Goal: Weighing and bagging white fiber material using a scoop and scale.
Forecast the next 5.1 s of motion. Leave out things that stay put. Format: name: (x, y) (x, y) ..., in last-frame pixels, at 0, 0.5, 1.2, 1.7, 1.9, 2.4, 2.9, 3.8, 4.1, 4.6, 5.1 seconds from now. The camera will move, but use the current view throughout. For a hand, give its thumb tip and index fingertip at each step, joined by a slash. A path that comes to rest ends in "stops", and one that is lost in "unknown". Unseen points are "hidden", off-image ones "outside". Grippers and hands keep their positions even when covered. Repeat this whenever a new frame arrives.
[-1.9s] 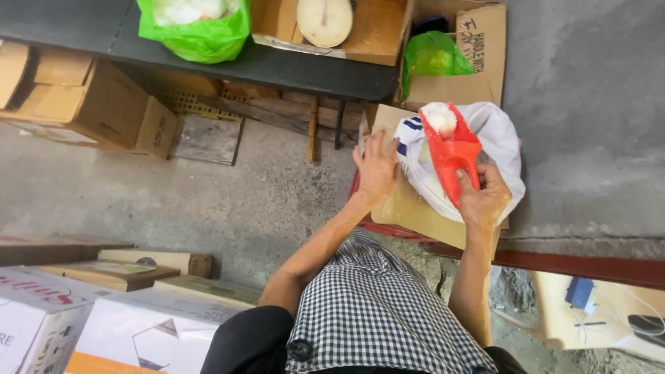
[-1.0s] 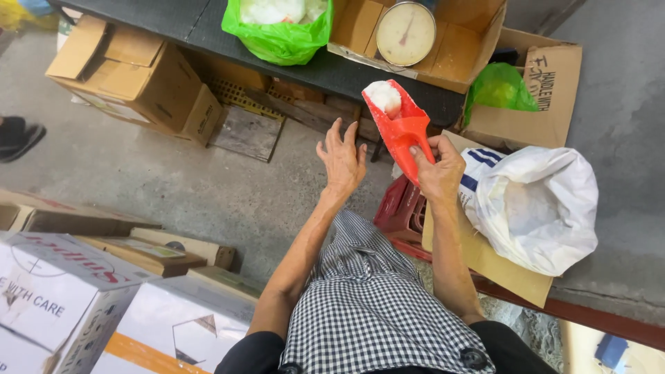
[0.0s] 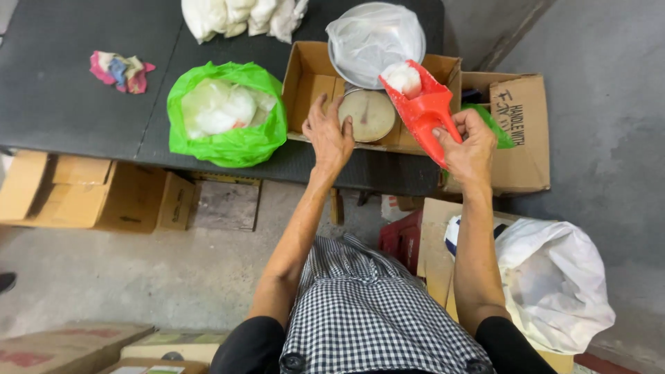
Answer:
red plastic jug scoop: (423, 109) (393, 87) (382, 72) (393, 54) (381, 56) (390, 58) (406, 59) (418, 150) (456, 228) (520, 311) (548, 303)
translucent plastic bag: (374, 44) (374, 44) (369, 73) (373, 80) (370, 80) (370, 81) (363, 62) (328, 34) (328, 34) (328, 34) hidden
left hand: (349, 119)/(340, 96) (337, 63)/(317, 34) (329, 62)/(324, 50) (336, 60)/(329, 37) (337, 59)/(330, 36) (336, 62)/(328, 37) (340, 67)/(327, 39) (379, 165)/(379, 139) (403, 232)/(411, 207) (477, 335)/(505, 306) (559, 316)/(575, 296)
right hand: (436, 129)/(450, 127) (404, 103)/(417, 95) (400, 76)/(400, 62) (412, 48)/(406, 49) (401, 49)/(390, 50) (414, 58)/(405, 52) (433, 68)/(442, 59) (434, 181)/(441, 179) (462, 265)/(468, 264) (533, 329)/(550, 328) (536, 313)/(576, 300)

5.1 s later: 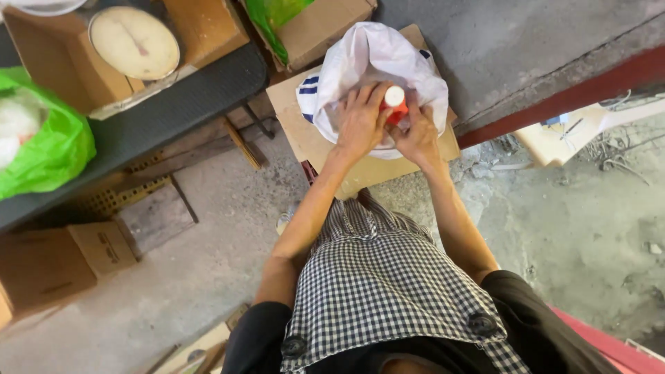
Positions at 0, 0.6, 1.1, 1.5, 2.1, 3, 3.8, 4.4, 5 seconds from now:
red plastic jug scoop: (394, 108) (391, 92) (406, 88) (412, 100) (385, 110) (400, 125) (394, 145) (380, 132) (386, 131)
white sack with blue stripes: (376, 85) (381, 88) (375, 87) (392, 88) (387, 88) (399, 93) (384, 110) (397, 101) (404, 99)
left hand: (391, 111)/(389, 83) (329, 104)/(311, 75) (335, 108)/(316, 89) (353, 100)/(336, 76) (344, 97)/(327, 76) (366, 103)/(340, 72) (334, 126)/(325, 108) (360, 107)/(351, 92) (377, 109)/(370, 91)
right hand: (390, 124)/(412, 90) (407, 112)/(408, 101) (420, 104)/(416, 94) (427, 108)/(428, 103) (400, 128)/(400, 121) (437, 125)/(424, 125) (399, 154)/(406, 145) (393, 142)/(388, 133) (387, 135)/(389, 129)

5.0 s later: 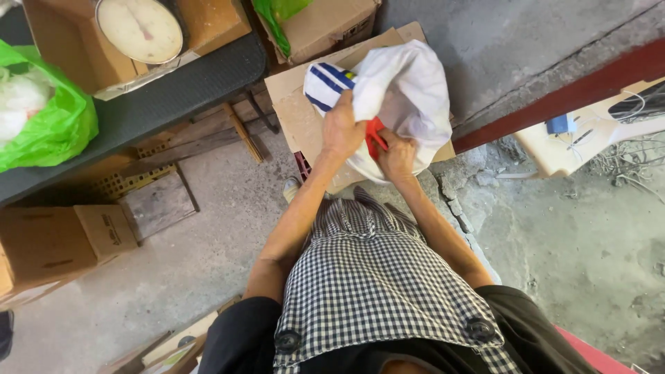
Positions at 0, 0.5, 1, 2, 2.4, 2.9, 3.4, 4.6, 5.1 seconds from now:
red plastic jug scoop: (375, 137) (379, 133) (378, 131) (391, 138) (386, 142) (389, 139) (397, 144) (317, 95) (141, 51)
white sack with blue stripes: (390, 106) (374, 98) (373, 99) (369, 107) (357, 113) stops
left hand: (362, 115)/(356, 97) (323, 91)/(314, 70) (331, 101)/(327, 72) (350, 117)/(336, 96) (368, 151)/(356, 130) (387, 144)/(387, 131) (396, 148)/(390, 133) (278, 134)/(274, 112) (110, 114)/(90, 95)
right hand: (376, 140)/(377, 135) (389, 152)/(396, 145) (390, 151)/(397, 147) (406, 155)/(413, 149) (399, 159)/(406, 154) (401, 164)/(407, 160) (396, 183)/(418, 165) (331, 119)/(346, 114) (166, 72)/(176, 64)

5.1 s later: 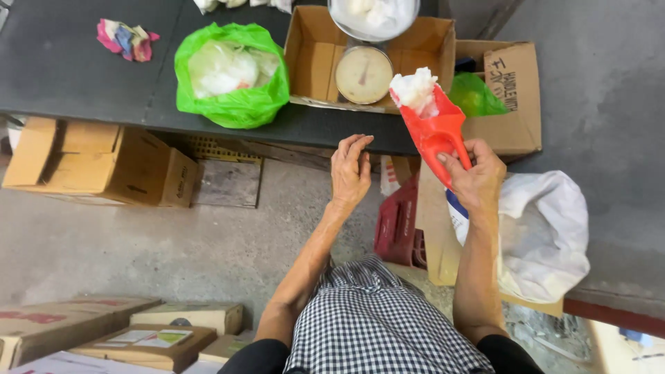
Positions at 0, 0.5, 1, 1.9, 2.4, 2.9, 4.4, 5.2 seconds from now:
red plastic jug scoop: (433, 129) (384, 59) (380, 35) (376, 7) outside outside outside outside
translucent plastic bag: (374, 12) (374, 12) (362, 32) (367, 40) (369, 43) (370, 45) (374, 38) (362, 34)
left hand: (365, 154)/(368, 137) (337, 83)/(339, 62) (312, 13)/outside outside outside outside outside outside
right hand: (443, 154)/(456, 153) (393, 84)/(406, 82) (389, 57)/(403, 48) (387, 20)/(398, 11) outside outside outside outside

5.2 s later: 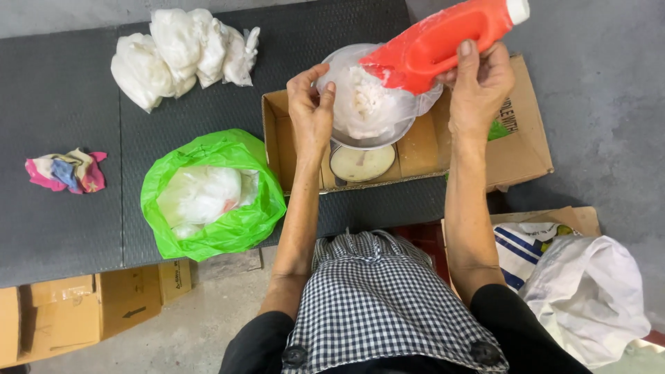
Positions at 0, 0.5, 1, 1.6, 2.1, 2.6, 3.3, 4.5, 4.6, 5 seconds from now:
red plastic jug scoop: (436, 48) (445, 75) (503, 140) outside (644, 300) (610, 288) outside (664, 328) stops
white sack with blue stripes: (578, 294) (578, 294) (578, 294) (578, 294) (578, 294) (633, 282) (639, 272) outside outside outside
translucent plastic bag: (371, 98) (365, 101) (389, 70) stops
left hand: (331, 85)/(325, 69) (335, 93)/(326, 72) (459, 143)/(459, 124) (572, 272)/(582, 256) (564, 288)/(577, 267) (574, 294)/(585, 263) (570, 270)/(563, 246) (636, 310)/(643, 302) (638, 319)/(658, 302) (630, 316)/(644, 299)
right hand: (466, 42)/(462, 49) (505, 76)/(488, 84) (579, 167)/(556, 169) outside (655, 315)/(648, 320) (620, 296)/(613, 294) outside outside outside outside

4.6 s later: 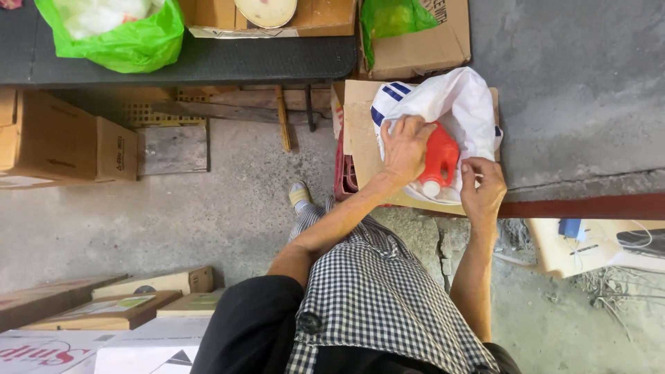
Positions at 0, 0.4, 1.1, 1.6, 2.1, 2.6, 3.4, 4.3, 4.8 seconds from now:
red plastic jug scoop: (439, 158) (442, 155) (418, 133) (400, 116) (357, 74) stops
white sack with blue stripes: (442, 129) (443, 132) (427, 123) (406, 90) (373, 58) stops
left hand: (421, 151)/(431, 127) (429, 159)/(438, 139) (455, 142)/(459, 109) (393, 122)/(394, 104) (287, 60)/(278, 19) (234, 20)/outside outside outside outside
right hand: (463, 168)/(465, 160) (449, 166)/(451, 151) (457, 127)/(450, 116) (428, 107)/(438, 87) (290, 35)/(296, 11) outside outside outside outside

